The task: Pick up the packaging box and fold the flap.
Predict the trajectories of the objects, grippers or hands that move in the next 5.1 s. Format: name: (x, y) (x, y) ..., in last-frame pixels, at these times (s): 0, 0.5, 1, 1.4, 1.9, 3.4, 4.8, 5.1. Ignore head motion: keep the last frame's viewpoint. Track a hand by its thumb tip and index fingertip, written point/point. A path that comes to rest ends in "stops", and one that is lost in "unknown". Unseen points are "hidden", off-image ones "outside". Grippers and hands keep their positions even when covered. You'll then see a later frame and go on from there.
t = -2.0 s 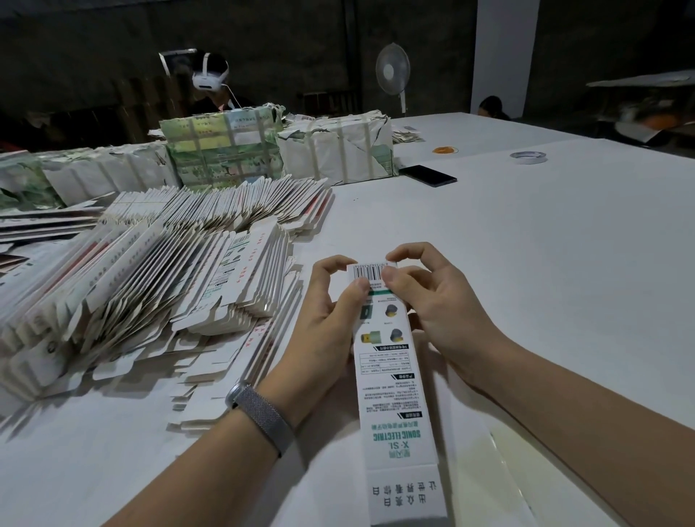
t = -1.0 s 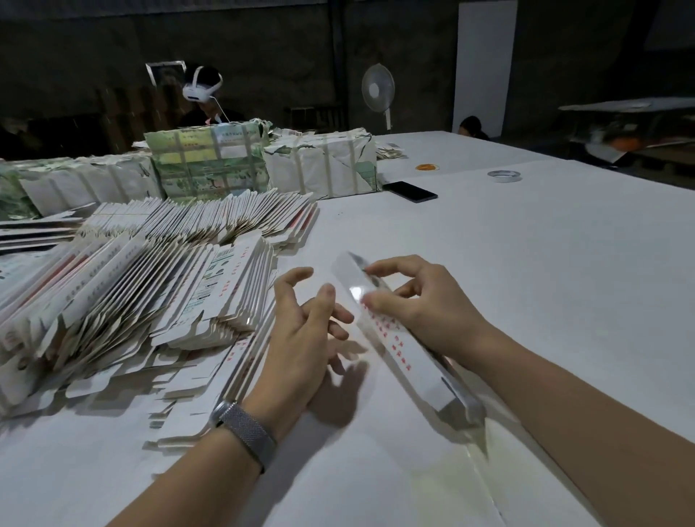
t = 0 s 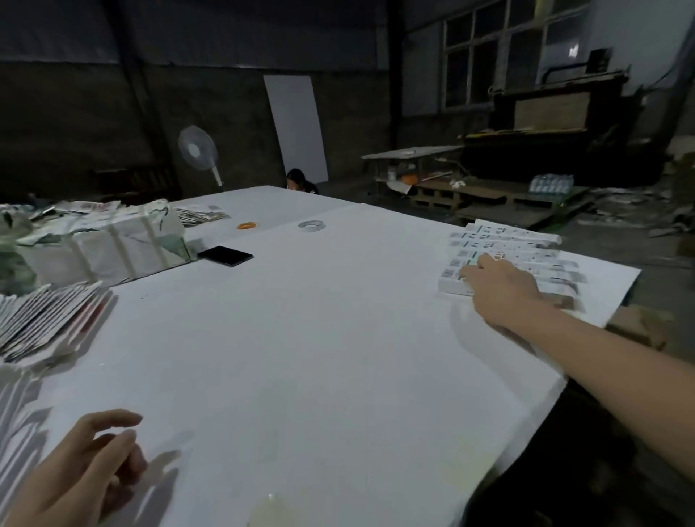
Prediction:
white toothbrush packaging box: (510, 287) (496, 295) hidden hidden hidden hidden hidden hidden
white toothbrush packaging box: outside outside outside outside (142, 380) (95, 429) (93, 447) (84, 452)
left hand: (116, 437)/(132, 427) (135, 438)/(152, 435) (23, 463)/(7, 401) outside/(25, 422) (75, 449)/(50, 402) (51, 412)/(112, 375) unknown
right hand: (484, 287)/(461, 274) (245, 346)/(240, 337) (145, 406)/(124, 413) (147, 403)/(125, 412) (140, 367)/(162, 337) (97, 414)/(108, 362) (96, 414)/(99, 371) (106, 405)/(99, 384)

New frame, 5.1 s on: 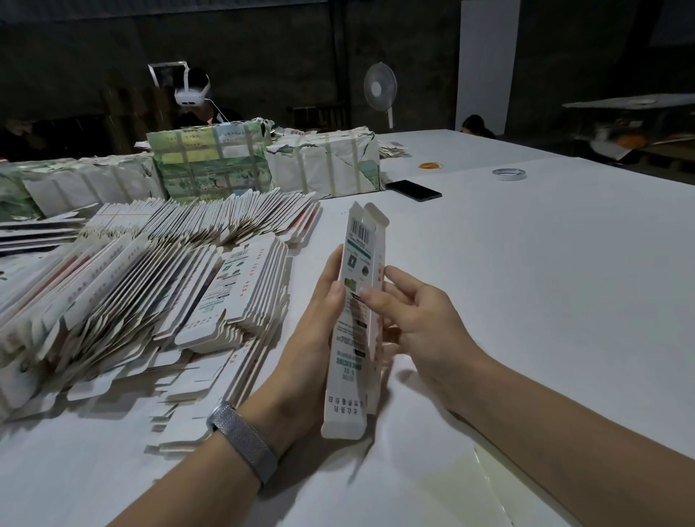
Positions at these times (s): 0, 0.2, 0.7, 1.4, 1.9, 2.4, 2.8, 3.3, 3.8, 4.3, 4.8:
white toothbrush packaging box: (356, 321) (370, 329) (366, 337) (369, 357) (370, 362) (375, 380) (373, 392) (375, 391) (376, 395) (381, 397) (396, 408)
left hand: (414, 268)/(361, 231) (361, 301)/(358, 249) (346, 289)/(346, 255) (347, 297)/(346, 265) (331, 278)/(337, 262) (344, 290)/(348, 274) (349, 300)/(352, 290) (357, 295)/(350, 284) (353, 298)/(355, 283) (352, 302)/(354, 285) (361, 304)/(368, 290)
right hand: (362, 289)/(356, 269) (361, 294)/(352, 279) (369, 287)/(360, 267) (373, 279)/(359, 275) (370, 288)/(358, 276) (378, 300)/(361, 257) (370, 296)/(366, 289) (377, 289)/(388, 263) (377, 294)/(369, 280) (375, 296)/(361, 282) (373, 290)/(371, 296)

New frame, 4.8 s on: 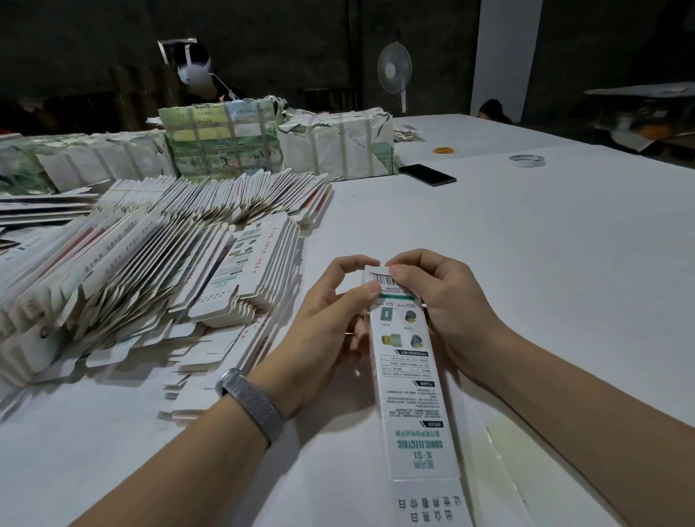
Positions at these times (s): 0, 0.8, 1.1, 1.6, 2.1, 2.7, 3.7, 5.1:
white toothbrush packaging box: (408, 386) (392, 388) (392, 389) (376, 386) (371, 385) (376, 392) (401, 394) outside
right hand: (388, 269)/(387, 275) (387, 280)/(393, 286) (391, 273)/(386, 278) (393, 264)/(388, 271) (387, 258)/(385, 262) (384, 259)/(399, 253) (390, 254)/(402, 271) outside

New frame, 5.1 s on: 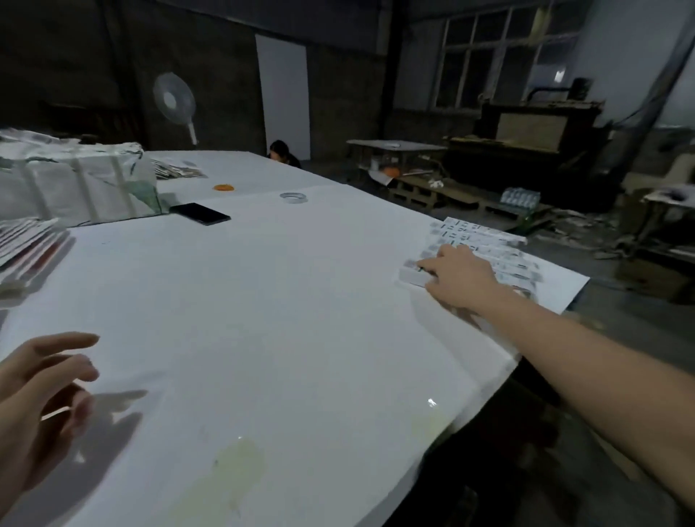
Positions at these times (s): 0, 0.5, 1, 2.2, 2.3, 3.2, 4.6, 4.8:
white toothbrush packaging box: outside outside outside (79, 402) (65, 417) (74, 406) (94, 402) (103, 401)
right hand: (433, 277)/(418, 263) (323, 272)/(322, 267) (71, 350)/(62, 372) (99, 358)/(76, 371) (84, 367)/(68, 372) (67, 373)/(61, 328) (119, 325)/(110, 285) (124, 328)/(118, 281)

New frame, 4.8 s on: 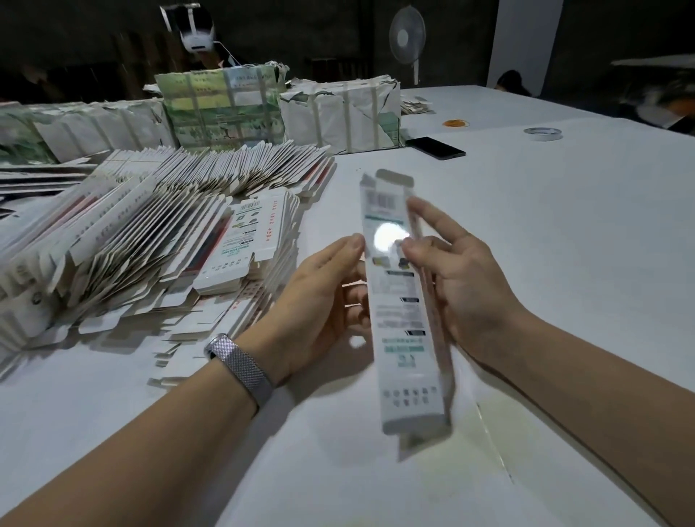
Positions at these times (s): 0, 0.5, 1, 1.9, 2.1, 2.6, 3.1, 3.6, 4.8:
white toothbrush packaging box: (400, 306) (393, 322) (399, 340) (409, 354) (409, 358) (398, 354) (365, 300) (370, 309) (384, 314)
left hand: (372, 234)/(387, 245) (372, 236)/(382, 241) (379, 256)/(378, 248) (380, 268)/(387, 241) (382, 270)/(393, 243) (377, 264)/(381, 238) (363, 235)/(403, 239) (371, 243)/(402, 243) (387, 264)/(404, 224)
right hand: (400, 244)/(400, 198) (386, 255)/(395, 198) (405, 238)/(403, 222) (403, 248)/(397, 238) (404, 252)/(403, 240) (404, 249)/(409, 210) (413, 218)/(429, 202) (413, 222)/(428, 205) (451, 197)/(445, 204)

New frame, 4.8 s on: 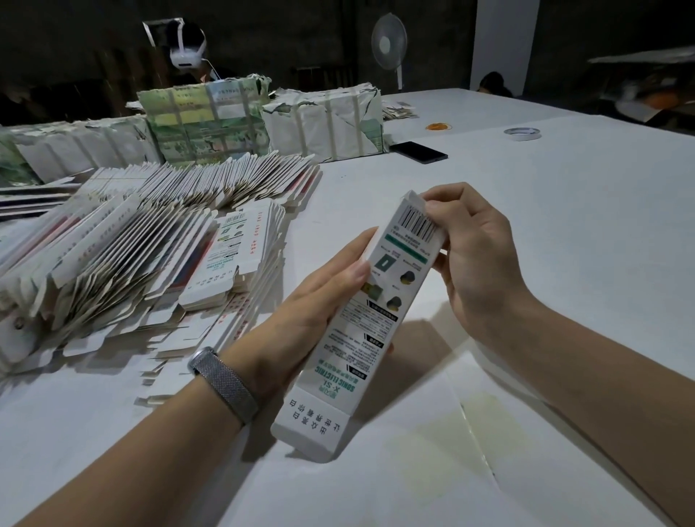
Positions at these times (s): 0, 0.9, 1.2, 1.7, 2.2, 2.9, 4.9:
white toothbrush packaging box: (367, 321) (360, 323) (353, 319) (349, 312) (349, 316) (347, 300) outside
left hand: (366, 272)/(383, 230) (362, 269)/(384, 226) (360, 262)/(382, 223) (355, 255)/(375, 218) (352, 252)/(371, 224) (347, 250)/(357, 223) (346, 267)/(387, 277)
right hand: (425, 203)/(419, 210) (429, 206)/(401, 205) (417, 214)/(392, 195) (397, 209)/(408, 214) (398, 217)/(401, 218) (376, 241)/(393, 192) outside

